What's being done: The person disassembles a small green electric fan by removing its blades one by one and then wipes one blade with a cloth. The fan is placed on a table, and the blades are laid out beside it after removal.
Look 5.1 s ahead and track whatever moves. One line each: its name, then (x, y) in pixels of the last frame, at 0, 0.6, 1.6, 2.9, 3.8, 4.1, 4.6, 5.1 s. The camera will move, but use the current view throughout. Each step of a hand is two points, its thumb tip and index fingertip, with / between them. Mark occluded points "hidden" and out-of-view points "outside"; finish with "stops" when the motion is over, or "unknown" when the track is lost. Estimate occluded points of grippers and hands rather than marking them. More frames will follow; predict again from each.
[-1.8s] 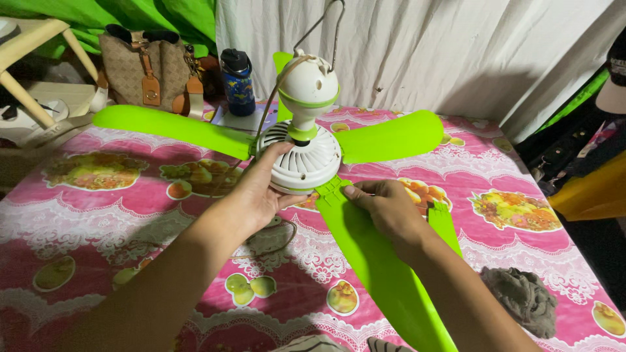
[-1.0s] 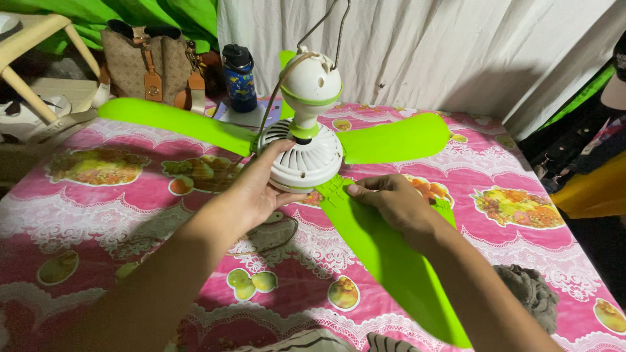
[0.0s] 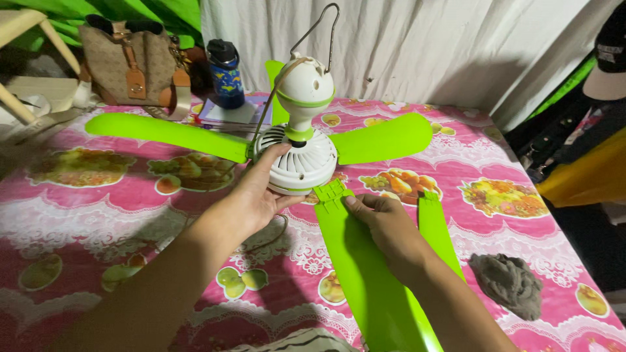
white and green fan body: (298, 149) (296, 137) (298, 157) (274, 199) (287, 224) (286, 242) (295, 190) (290, 175)
green fan blade: (367, 274) (451, 289) (393, 239) (412, 265) stops
green fan blade: (383, 140) (378, 125) (368, 145) (388, 225) (417, 241) (414, 254) (395, 247) (394, 242)
green fan blade: (275, 80) (280, 109) (283, 132) (315, 141) (336, 142) (326, 163) (348, 151) (356, 135)
green fan blade: (166, 133) (182, 137) (198, 160) (186, 155) (216, 156) (233, 211) (230, 136) (239, 114)
left hand: (284, 147)/(294, 156) (287, 135)/(298, 143) (294, 157)/(290, 162) (252, 194)/(269, 209) (258, 188)/(259, 196) (249, 151)/(258, 157) (243, 151)/(251, 155) (272, 160)/(288, 171)
right hand: (347, 202)/(339, 214) (434, 244)/(439, 245) (403, 226)/(403, 224) (320, 192)/(323, 198) (295, 219)/(299, 218) (298, 241)/(300, 240) (305, 192)/(295, 199) (310, 182)/(302, 180)

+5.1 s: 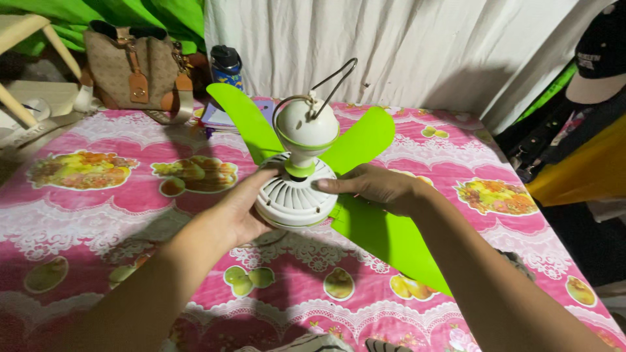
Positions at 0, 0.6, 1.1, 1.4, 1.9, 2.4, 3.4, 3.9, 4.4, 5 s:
white and green fan body: (298, 181) (293, 176) (287, 173) (293, 174) (293, 177) (290, 176) (290, 171) (292, 174) (294, 173) (295, 189)
green fan blade: (401, 244) (409, 243) (414, 236) (419, 239) (417, 243) (413, 243) (409, 243) (414, 243) (387, 273) (435, 280)
green fan blade: (362, 140) (359, 137) (356, 134) (364, 137) (365, 138) (363, 135) (356, 132) (363, 136) (340, 129) (361, 162)
green fan blade: (246, 121) (244, 123) (242, 130) (248, 122) (250, 120) (246, 114) (240, 116) (246, 115) (222, 122) (260, 127)
left hand: (279, 166)/(295, 176) (270, 163)/(287, 172) (263, 160)/(280, 171) (272, 159)/(286, 172) (272, 162)/(286, 175) (269, 160)/(284, 170) (268, 156)/(282, 167) (271, 159)/(286, 170) (273, 162)/(280, 169) (278, 174)/(290, 188)
right hand: (320, 188)/(310, 185) (359, 203)/(359, 210) (358, 197)/(355, 195) (362, 201)/(357, 200) (363, 205)/(358, 204) (360, 204)/(359, 203) (360, 201)/(358, 200) (363, 207)/(361, 203) (361, 213)/(364, 215) (424, 216)/(410, 222)

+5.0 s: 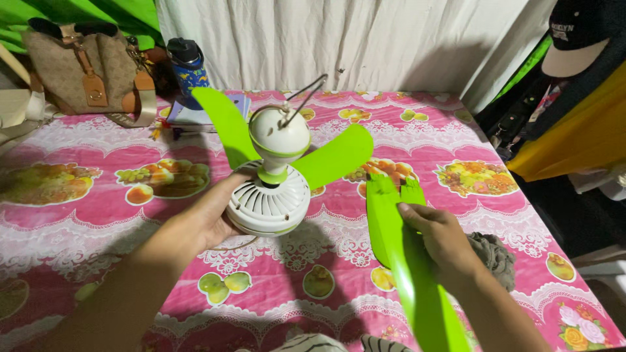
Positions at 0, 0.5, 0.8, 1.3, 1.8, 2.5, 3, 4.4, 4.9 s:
white and green fan body: (271, 188) (273, 185) (277, 184) (281, 182) (284, 181) (279, 187) (256, 216) (255, 231) (269, 245)
green fan blade: (416, 274) (393, 290) (432, 269) (446, 228) (451, 226) (452, 234) (458, 233) stops
green fan blade: (337, 155) (329, 150) (329, 150) (327, 150) (327, 151) (330, 152) (338, 194) (340, 192) (354, 189)
green fan blade: (227, 125) (220, 138) (224, 143) (229, 147) (233, 148) (230, 149) (236, 121) (219, 157) (228, 180)
left hand: (250, 174)/(266, 187) (255, 171)/(268, 182) (260, 172)/(272, 182) (268, 171)/(281, 183) (269, 172)/(279, 183) (264, 175)/(276, 186) (241, 195)/(260, 209) (225, 175)/(248, 192) (251, 114)/(264, 120)
right hand: (403, 208)/(391, 214) (394, 272)/(394, 280) (407, 253)/(428, 245) (425, 228)/(435, 226) (432, 228)/(456, 218) (430, 218)/(460, 205) (317, 186)/(316, 173) (227, 253)/(236, 214) (247, 273)/(252, 237)

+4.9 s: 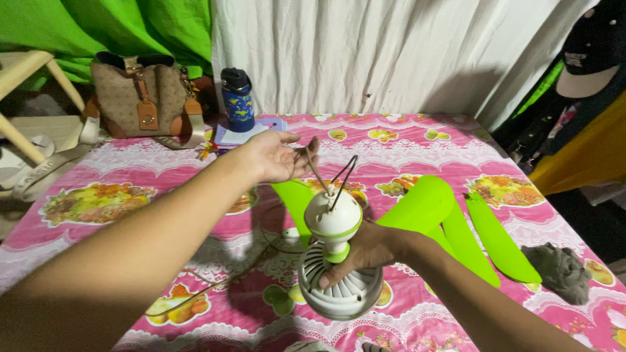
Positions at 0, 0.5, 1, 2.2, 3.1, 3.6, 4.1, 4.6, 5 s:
white and green fan body: (338, 262) (363, 254) (348, 198) (320, 193) (310, 186) (309, 182) stops
green fan blade: (421, 207) (449, 210) (446, 211) (435, 259) (420, 266) (418, 265) (413, 264) (411, 268) (405, 270)
green fan blade: (295, 200) (321, 195) (334, 141) (387, 161) (390, 156) (393, 151) stops
left hand: (301, 137)/(315, 142) (233, 119)/(244, 115) (287, 186)/(299, 192) (296, 184)/(316, 190) (289, 180)/(306, 186) (287, 175)/(305, 180) (286, 168)/(305, 176) stops
right hand: (326, 290)/(316, 255) (351, 280)/(340, 247) (324, 210)/(320, 196) (380, 217)/(379, 220) (369, 217)/(367, 216) (368, 215)/(367, 208) (367, 213)/(365, 205) (366, 216)/(367, 207) (366, 219)/(368, 210)

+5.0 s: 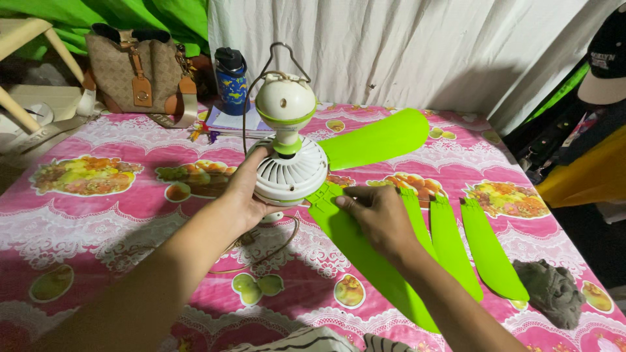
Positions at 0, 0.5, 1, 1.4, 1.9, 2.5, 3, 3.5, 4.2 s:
white and green fan body: (289, 158) (289, 156) (289, 156) (291, 155) (289, 156) (287, 153) (282, 148) (285, 161) (231, 151)
green fan blade: (374, 256) (374, 256) (373, 261) (372, 260) (372, 255) (385, 250) (390, 239) (375, 268) (361, 269)
green fan blade: (377, 139) (379, 137) (376, 136) (375, 136) (378, 139) (377, 136) (381, 133) (364, 139) (315, 125)
left hand: (266, 145)/(286, 157) (266, 143)/(287, 154) (266, 144)/(286, 155) (269, 143)/(288, 154) (267, 143)/(285, 155) (267, 140)/(289, 154) (261, 134)/(289, 145) (261, 150)/(281, 159) (210, 141)/(240, 147)

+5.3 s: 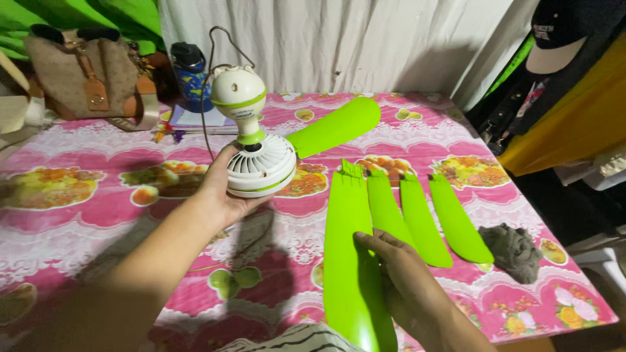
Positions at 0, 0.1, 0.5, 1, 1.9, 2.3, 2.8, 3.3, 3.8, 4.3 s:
white and green fan body: (254, 151) (266, 149) (312, 148) (317, 152) (309, 156) (310, 158) (303, 168) (238, 194) (229, 174) (236, 161)
green fan blade: (352, 259) (385, 237) (509, 196) (502, 224) (477, 216) (487, 217) stops
green fan blade: (335, 127) (346, 122) (385, 119) (382, 125) (373, 131) (377, 135) (373, 167) (359, 231) (330, 253) (332, 256)
left hand: (237, 140)/(260, 151) (249, 140)/(272, 150) (300, 140)/(314, 147) (307, 146)/(318, 153) (298, 148)/(312, 155) (298, 151)/(312, 159) (289, 157)/(302, 169) (217, 180)/(240, 196) (186, 170)/(207, 180) (222, 165)/(241, 172)
right hand: (364, 239)/(356, 245) (384, 218)/(372, 220) (462, 189)/(475, 186) (468, 223)/(489, 217) (447, 219)/(464, 206) (452, 195)/(474, 175) (382, 167)/(371, 144) (292, 210)/(304, 212) (275, 202)/(285, 213) (279, 194)/(286, 202)

